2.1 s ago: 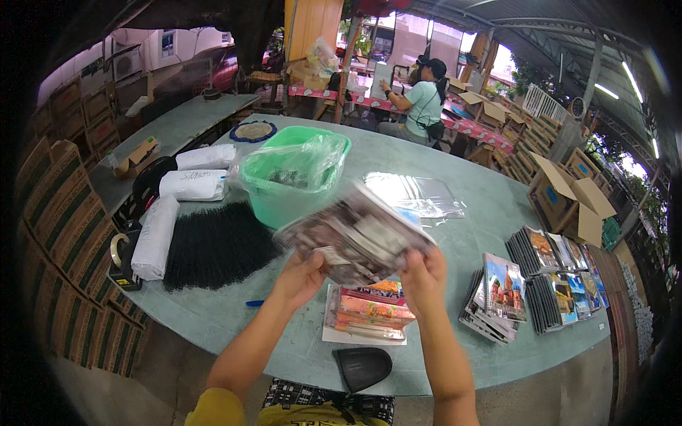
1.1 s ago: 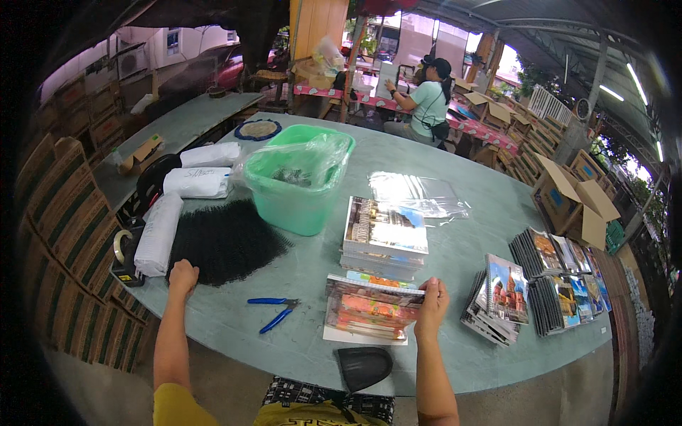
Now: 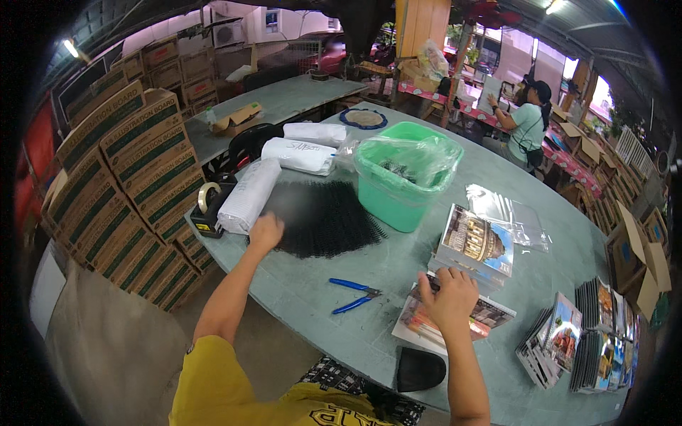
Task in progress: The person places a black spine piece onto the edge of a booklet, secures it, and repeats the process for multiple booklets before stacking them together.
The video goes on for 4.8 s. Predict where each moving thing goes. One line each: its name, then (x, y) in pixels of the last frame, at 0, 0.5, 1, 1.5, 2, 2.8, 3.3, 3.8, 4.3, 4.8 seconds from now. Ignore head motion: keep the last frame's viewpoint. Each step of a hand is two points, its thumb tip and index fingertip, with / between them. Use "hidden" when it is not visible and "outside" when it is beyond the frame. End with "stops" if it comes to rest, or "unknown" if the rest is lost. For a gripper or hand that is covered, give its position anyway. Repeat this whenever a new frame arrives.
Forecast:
black spiral binding coil: hidden hidden (369, 257) (419, 277) (412, 265) (402, 257) (409, 267) (419, 263) (419, 259) (412, 262)
blue-handled cutting pliers: (357, 294) (357, 294) (357, 294) (357, 294) (357, 294) (357, 300) (403, 263) (417, 264) (415, 259) (411, 273)
left hand: (280, 221)/(271, 221) (274, 214)/(268, 214) (365, 206)/(369, 189) (419, 276)/(416, 269) (413, 268)/(410, 259) (343, 306)/(358, 291) (391, 279)/(395, 259) (412, 275)/(419, 257) (406, 269)/(419, 253) (397, 286)/(393, 270)
right hand: (421, 280)/(439, 282) (425, 277)/(440, 279) (430, 277)/(439, 265) (430, 280)/(432, 269) stops

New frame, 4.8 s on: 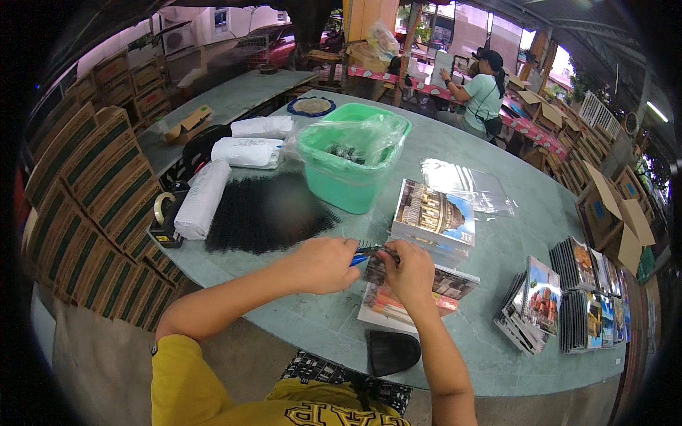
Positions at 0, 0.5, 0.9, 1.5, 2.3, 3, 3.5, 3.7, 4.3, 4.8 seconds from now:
booklet with cathedral cover: (432, 279) (434, 276) (434, 275) (415, 273) (416, 275) (424, 279) (412, 268) (414, 269) (411, 273) (407, 285)
black spiral binding coil: (364, 244) (352, 234) (351, 246) (382, 260) (392, 263) (390, 247) (409, 254) (414, 254) (396, 246) (395, 287)
blue-handled cutting pliers: (361, 255) (351, 264) (317, 279) stops
black rubber pad: (394, 351) (394, 351) (397, 353) (361, 244) (367, 244) (402, 290) (403, 307) (408, 305) (445, 293) (429, 336)
left hand: (350, 270)/(345, 254) (342, 278)/(337, 266) (392, 341)/(387, 326) (348, 242)/(354, 220) (353, 239)/(356, 218) (391, 275)/(404, 261) (401, 290)/(413, 280) (404, 285)/(419, 273) (430, 273)/(441, 258) (422, 330)/(436, 316)
right hand: (381, 256)/(390, 249) (384, 251)/(393, 244) (383, 254)/(389, 241) (423, 273)/(424, 269) (413, 277)/(407, 260) (450, 285)/(451, 280) (444, 283)/(445, 279) (443, 284)/(444, 281) (475, 281)/(453, 265) (479, 281)/(449, 269)

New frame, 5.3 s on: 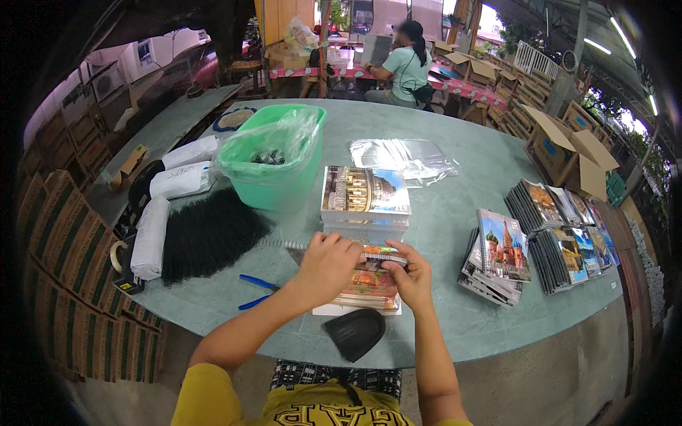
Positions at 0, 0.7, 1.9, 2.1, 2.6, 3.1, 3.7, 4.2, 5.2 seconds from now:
booklet with cathedral cover: (352, 260) (355, 257) (350, 255) (345, 250) (342, 252) (357, 258) (342, 248) (513, 222) (500, 251)
black spiral binding coil: (320, 248) (340, 245) (343, 239) (341, 229) (345, 235) (362, 245) (343, 231) hidden hidden
blue-handled cutting pliers: (259, 291) (259, 291) (259, 291) (255, 288) (267, 260) (271, 267) (272, 280) (267, 282) (260, 284)
left hand: (354, 269)/(358, 253) (368, 262)/(365, 248) (291, 299)/(300, 275) (258, 297)/(265, 276) (290, 257)/(297, 251) (291, 252)/(305, 261) (281, 291)/(278, 275) (267, 294)/(260, 275) (501, 246)/(487, 250)
right hand: (385, 260)/(385, 247) (387, 261)/(384, 250) (390, 249)/(396, 227) (332, 239)/(330, 219) (306, 237)/(291, 222) (307, 238)/(311, 226) (345, 248)/(343, 220) (543, 231)/(534, 220) (524, 259)/(507, 263)

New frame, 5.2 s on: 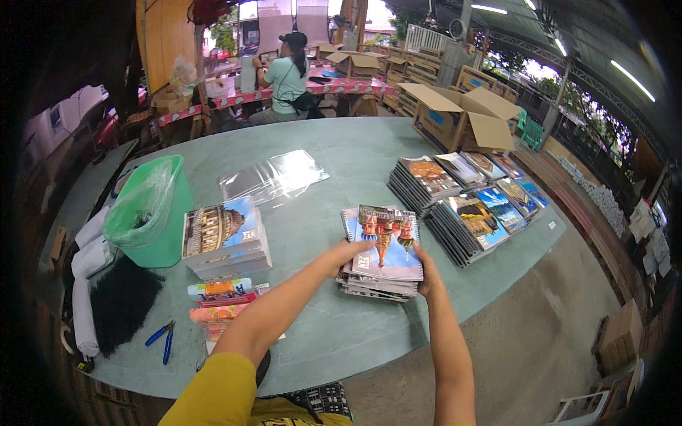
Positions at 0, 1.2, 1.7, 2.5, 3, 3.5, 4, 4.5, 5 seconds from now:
booklet with cathedral cover: (385, 243) (440, 314) (385, 293) (393, 288) (377, 258) (382, 261) (378, 220) (380, 178) (378, 177)
stack of spiral-bound booklets: (380, 260) (448, 301) (403, 277) (400, 279) (378, 268) (380, 267) (378, 228) (379, 190) (378, 189)
left hand: (376, 240)/(370, 246) (427, 256)/(438, 268) (386, 225)/(400, 244) (375, 221)/(400, 239) (329, 233)/(357, 239) (327, 261)/(346, 274) (341, 265)/(341, 270) (288, 357)/(288, 335) (267, 376)/(273, 361)
right hand: (416, 243)/(402, 251) (442, 352)/(462, 330) (388, 328)/(453, 305) (412, 300)/(450, 265) (396, 246)/(385, 258) (410, 316)/(386, 315) (390, 241)/(381, 244) (399, 193)/(389, 217) (358, 230)/(380, 228)

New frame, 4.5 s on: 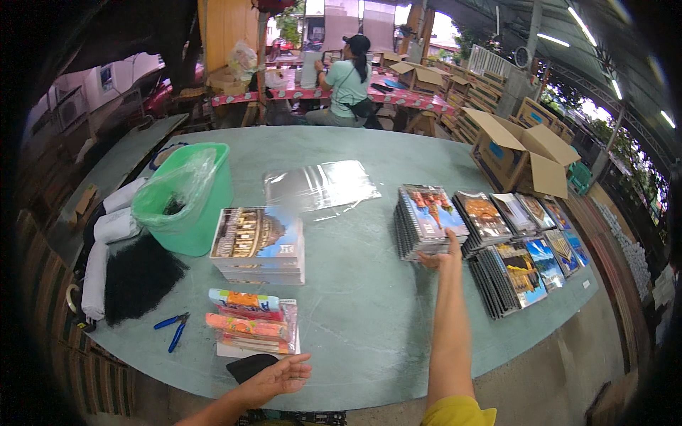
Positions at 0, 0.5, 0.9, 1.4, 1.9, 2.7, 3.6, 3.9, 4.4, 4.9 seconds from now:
bunch of unbound booklets: hidden hidden hidden (265, 232) (262, 233) (277, 284) (279, 282) (277, 289) (260, 290) (250, 294)
left hand: (301, 381)/(306, 357) (274, 393)/(284, 378) (225, 374)/(233, 361) (207, 376)/(214, 366) (207, 369)/(213, 360) (224, 303)/(229, 277) (125, 295)/(126, 298) (133, 286)/(131, 297) (139, 297)/(133, 304) (104, 290)/(106, 293)
right hand: (448, 229)/(432, 249) (399, 259)/(422, 260) (387, 241)/(402, 246) (244, 264)/(229, 250) (243, 261)/(229, 250) (314, 315)/(317, 299) (309, 253)/(308, 257) (313, 269)/(309, 276) (297, 261)/(293, 274) (279, 281)/(285, 276)

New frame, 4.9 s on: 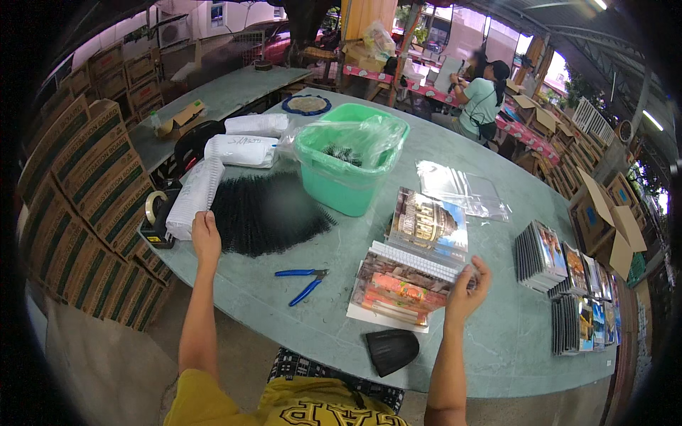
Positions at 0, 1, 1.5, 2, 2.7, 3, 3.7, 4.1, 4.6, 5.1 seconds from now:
blue-handled cutting pliers: (305, 282) (305, 282) (305, 282) (305, 282) (305, 282) (305, 282) (323, 286) (356, 258) (359, 263) (351, 265)
bunch of unbound booklets: (413, 271) (428, 262) stops
black spiral binding coil: (211, 186) (350, 279) (360, 262) (346, 248) (359, 248) (358, 252) (324, 252) (351, 248) (348, 234) (347, 236)
left hand: (210, 213)/(208, 217) (356, 286)/(358, 268) (369, 266)/(367, 257) (355, 255)/(351, 244) (359, 257)/(358, 245) (354, 258)/(349, 247) (309, 298)/(316, 279) (340, 275)/(342, 247) (344, 278)/(343, 255) (338, 277)/(338, 261)
right hand: (466, 268)/(467, 265) (372, 264)/(392, 259) (377, 268)/(384, 258) (374, 255)/(380, 252) (374, 265)/(385, 256) (379, 255)/(386, 246) (376, 255)/(387, 249) (375, 257)/(384, 248) (377, 263)/(385, 253) (378, 252)/(386, 242)

